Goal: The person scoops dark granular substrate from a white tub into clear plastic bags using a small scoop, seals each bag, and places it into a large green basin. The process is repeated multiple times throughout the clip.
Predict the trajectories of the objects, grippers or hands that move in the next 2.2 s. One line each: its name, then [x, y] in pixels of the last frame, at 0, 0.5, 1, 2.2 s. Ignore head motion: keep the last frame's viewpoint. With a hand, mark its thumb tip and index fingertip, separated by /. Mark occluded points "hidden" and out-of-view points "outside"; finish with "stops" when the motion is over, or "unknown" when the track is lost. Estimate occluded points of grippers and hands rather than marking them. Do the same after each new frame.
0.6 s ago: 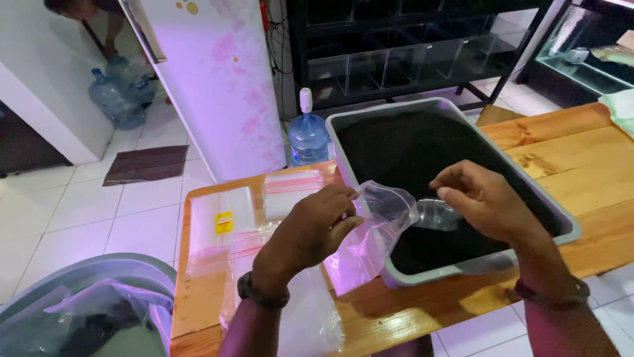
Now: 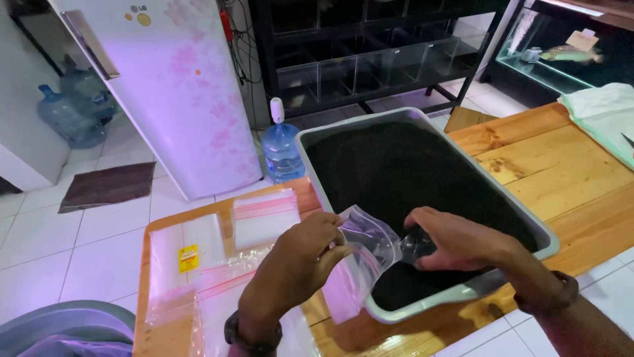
small clear plastic scoop: [414, 247] [429, 210] [406, 210] [390, 224]
left hand: [355, 250]/[334, 255] [355, 262]/[341, 262] [359, 258]/[352, 253] [355, 252]/[347, 245]
right hand: [419, 267]/[407, 231] [449, 231]/[436, 190] [428, 218]/[408, 194] [424, 234]/[387, 199]

